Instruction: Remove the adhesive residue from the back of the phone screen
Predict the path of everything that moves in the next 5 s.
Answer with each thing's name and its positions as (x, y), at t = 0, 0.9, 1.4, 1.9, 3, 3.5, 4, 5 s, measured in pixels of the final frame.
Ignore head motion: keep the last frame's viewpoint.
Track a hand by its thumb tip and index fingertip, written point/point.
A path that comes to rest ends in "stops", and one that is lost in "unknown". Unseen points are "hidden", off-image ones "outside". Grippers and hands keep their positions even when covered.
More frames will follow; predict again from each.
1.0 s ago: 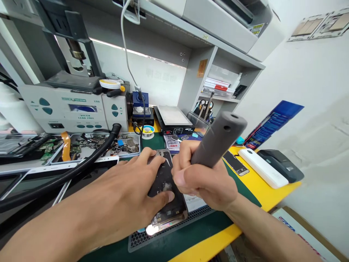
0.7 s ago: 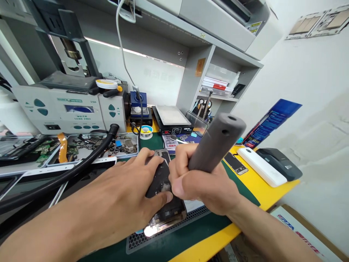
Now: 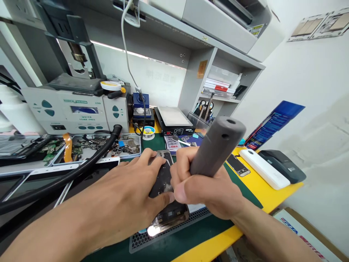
grey handheld rotary glue remover tool: (212, 151) (210, 146) (207, 154) (210, 151) (203, 151) (247, 125) (244, 123) (236, 122)
right hand: (170, 195)/(201, 187) (169, 194)/(197, 184) (172, 197)/(199, 190) (173, 195)/(200, 188) (173, 196)/(206, 197) (219, 133)/(236, 145) (210, 136)/(229, 148) (205, 135)/(225, 148)

